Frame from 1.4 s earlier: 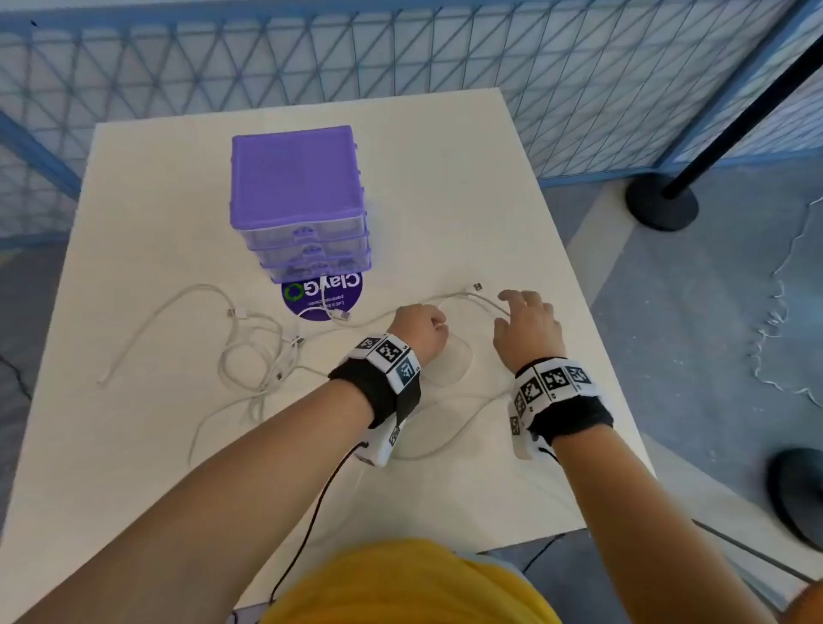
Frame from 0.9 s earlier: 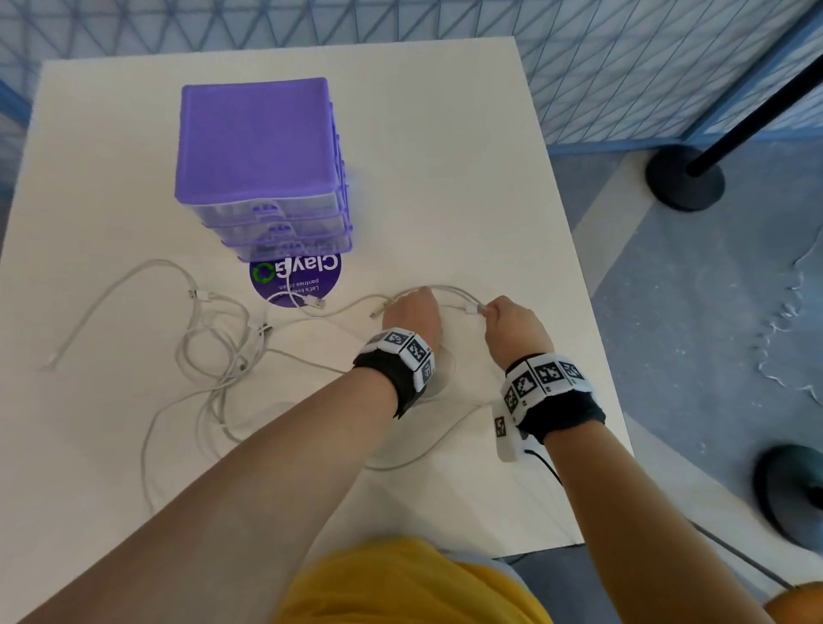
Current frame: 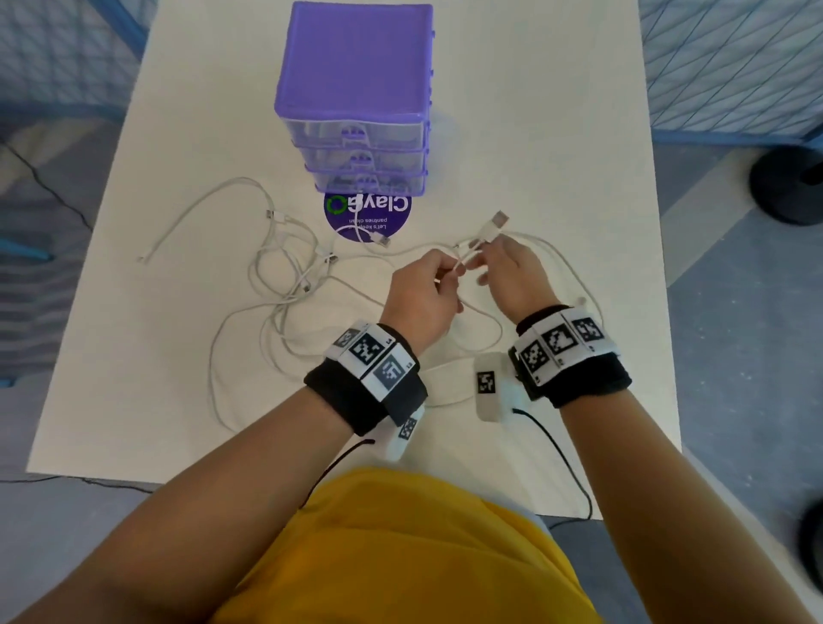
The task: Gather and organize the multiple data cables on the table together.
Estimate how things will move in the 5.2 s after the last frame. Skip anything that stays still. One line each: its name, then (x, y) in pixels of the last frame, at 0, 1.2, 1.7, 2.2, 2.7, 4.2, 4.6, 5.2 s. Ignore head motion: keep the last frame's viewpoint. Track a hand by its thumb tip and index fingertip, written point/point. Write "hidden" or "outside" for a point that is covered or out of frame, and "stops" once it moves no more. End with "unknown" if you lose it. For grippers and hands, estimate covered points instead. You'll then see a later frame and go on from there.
bunch of white data cables: (411, 277) (387, 295) (381, 301) (387, 304) (390, 304) (375, 315) (385, 296) (405, 300)
left hand: (449, 268)/(460, 272) (358, 246)/(358, 258) (339, 252)/(346, 252) (315, 247)/(323, 224) (298, 258)/(297, 244) (334, 255)/(340, 234) (360, 250)/(368, 241) (372, 223)/(380, 217)
right hand: (488, 245)/(468, 252) (396, 242)/(377, 259) (410, 259)/(394, 270) (408, 271)/(393, 281) (411, 273)/(394, 282) (403, 267)/(391, 280) (402, 251)/(382, 267) (425, 251)/(406, 265)

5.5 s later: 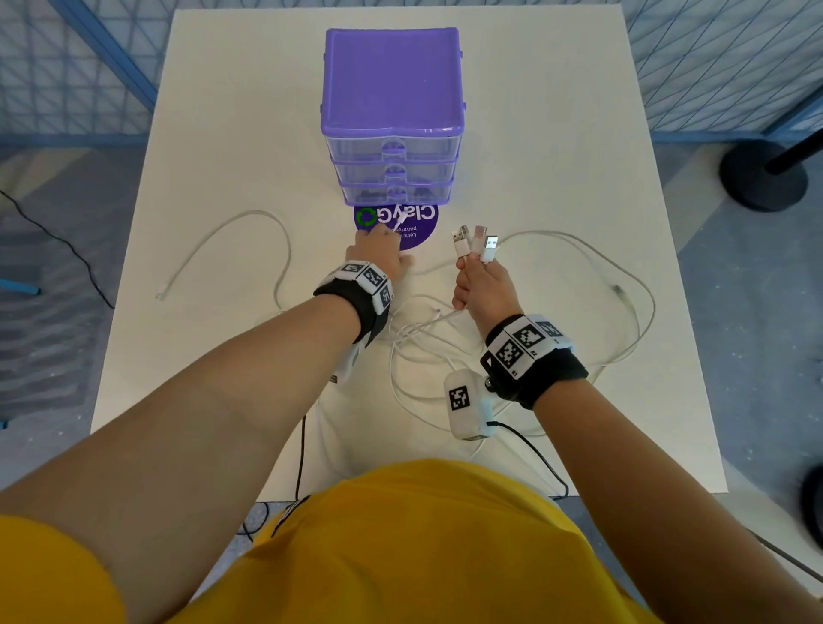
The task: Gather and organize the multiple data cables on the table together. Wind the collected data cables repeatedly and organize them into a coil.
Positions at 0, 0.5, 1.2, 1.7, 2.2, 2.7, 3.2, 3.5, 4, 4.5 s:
bunch of white data cables: (440, 306) (449, 289) (427, 288) (390, 250) (386, 285) (407, 282) (422, 263) (442, 259) (449, 247) (444, 249)
left hand: (402, 257)/(386, 252) (435, 241)/(453, 238) (384, 210)/(401, 232) (267, 171)/(273, 182) (357, 267)/(314, 234) (385, 230)/(370, 252) (401, 182)/(414, 218) (421, 178)/(444, 196) (409, 125)/(424, 185) (417, 176)/(409, 202)
right hand: (471, 255)/(459, 268) (470, 246)/(451, 245) (412, 261)/(418, 242) (412, 256)/(414, 264) (403, 264)/(408, 265) (455, 229)/(437, 231) (440, 209)/(434, 218) (454, 200)/(436, 194) (482, 187)/(422, 238) (424, 179)/(429, 139)

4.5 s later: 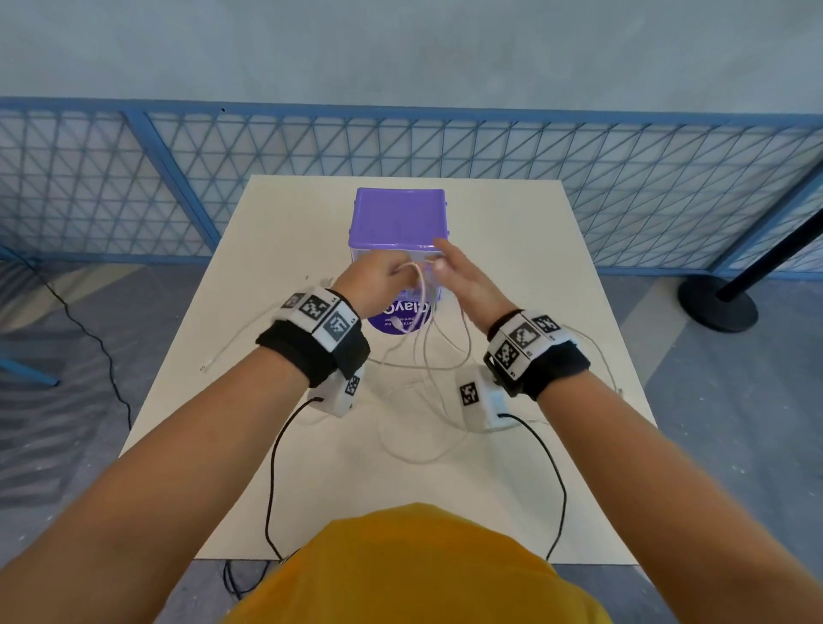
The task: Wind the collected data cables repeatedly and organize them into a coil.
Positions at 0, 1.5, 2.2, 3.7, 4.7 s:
bunch of white data cables: (431, 315) (421, 324) (427, 279) (429, 292) (435, 287)
left hand: (413, 267)/(407, 285) (332, 248)/(346, 268) (330, 205)/(353, 226) (405, 254)/(412, 253) (419, 226)/(420, 210)
right hand: (417, 263)/(421, 245) (435, 381)/(439, 365) (457, 275)/(509, 217) (439, 243)/(438, 245) (456, 222)/(443, 232)

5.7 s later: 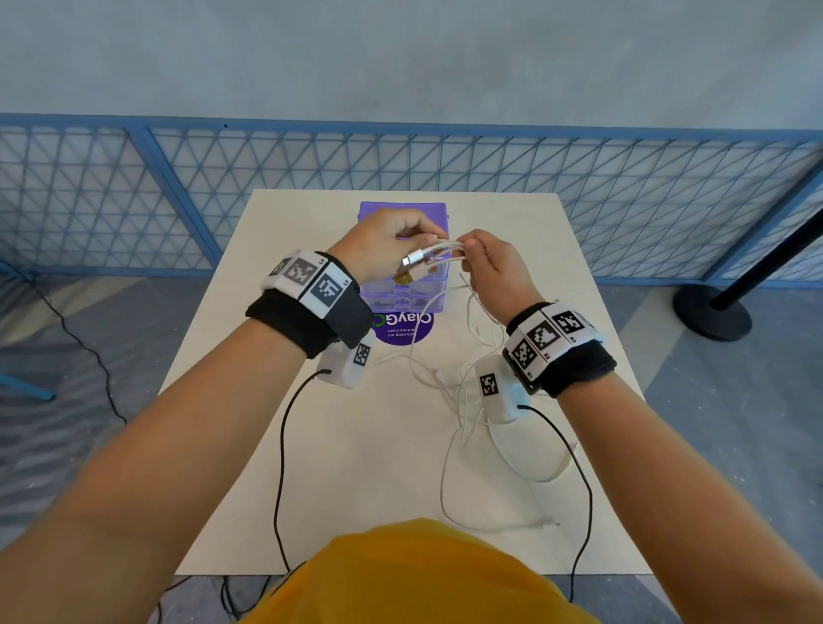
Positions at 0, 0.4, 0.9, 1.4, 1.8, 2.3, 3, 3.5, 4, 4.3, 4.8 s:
bunch of white data cables: (447, 302) (451, 295) (453, 292) (446, 287) (452, 295) (451, 289) (455, 291) (454, 313) (453, 301) (454, 324) (436, 280)
left hand: (433, 232)/(445, 239) (415, 227)/(424, 242) (441, 230)/(444, 257) (431, 225)/(439, 250) (441, 239)/(438, 247) (432, 236)/(431, 227) (426, 201)/(427, 226) (432, 253)/(440, 245) (432, 221)/(425, 254) (435, 219)/(437, 247) (429, 207)/(451, 227)
right hand: (468, 239)/(452, 253) (467, 233)/(449, 244) (460, 235)/(447, 244) (449, 239)/(439, 241) (454, 239)/(446, 243) (448, 229)/(445, 246) (449, 226)/(441, 248) (446, 237)/(446, 248) (450, 238)/(458, 264) (449, 227)/(447, 253) (442, 242)/(442, 270)

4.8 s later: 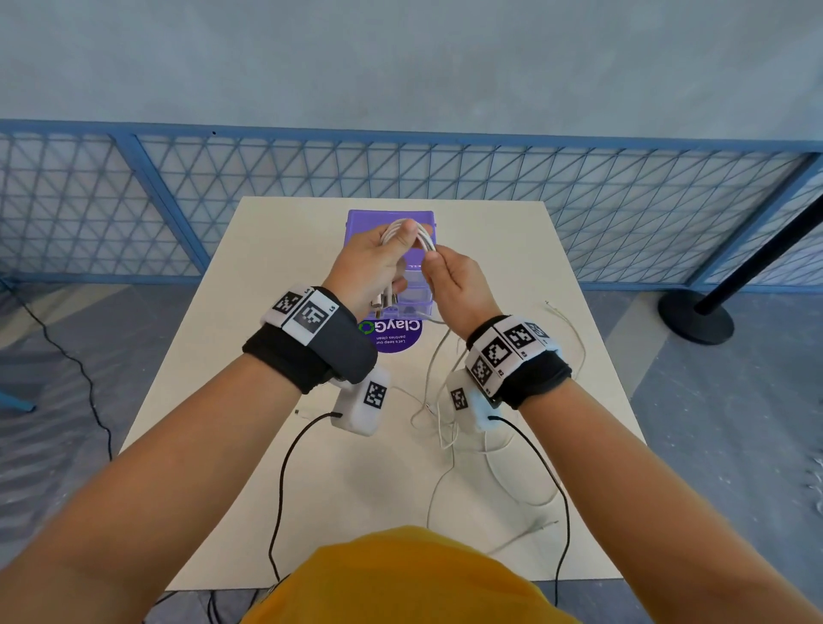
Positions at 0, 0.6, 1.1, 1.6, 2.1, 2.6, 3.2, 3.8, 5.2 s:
bunch of white data cables: (422, 289) (411, 300) (395, 299) (394, 327) (380, 295) (375, 298) (386, 300) (390, 305) (406, 294)
left hand: (414, 217)/(435, 237) (392, 225)/(419, 250) (331, 208)/(353, 228) (380, 271)/(377, 300) (363, 233)/(385, 250) (362, 237)/(377, 255) (395, 232)/(398, 297) (438, 310)/(416, 316) (399, 251)/(422, 265)
right hand: (427, 251)/(428, 279) (412, 269)/(416, 306) (421, 305)/(433, 334) (417, 305)/(419, 316) (378, 320)/(378, 317) (399, 308)/(391, 300) (387, 290)/(396, 283) (395, 284)/(414, 283) (414, 288)/(413, 323)

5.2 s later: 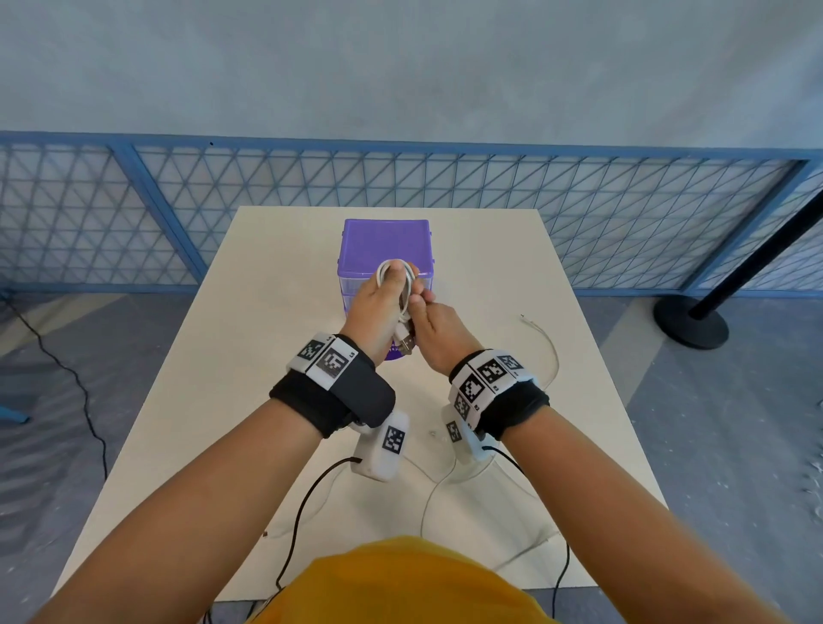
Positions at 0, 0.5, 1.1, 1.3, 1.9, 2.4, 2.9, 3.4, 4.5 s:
bunch of white data cables: (401, 302) (387, 315) (405, 330) (406, 321) (405, 310) (371, 298) (348, 296) (344, 304) (334, 307)
left hand: (395, 261)/(417, 274) (387, 271)/(393, 287) (431, 335)/(427, 336) (421, 293)/(436, 307) (402, 267)/(432, 274) (342, 245)/(366, 257) (313, 241)/(333, 248) (307, 252)/(326, 259) (286, 253)/(305, 257)
right hand: (409, 297)/(408, 332) (413, 333)/(410, 334) (414, 293)/(421, 300) (433, 278)/(435, 299) (427, 284)/(422, 321) (412, 338)/(412, 360) (438, 360)/(424, 367) (450, 352)/(447, 349) (496, 357)/(487, 363)

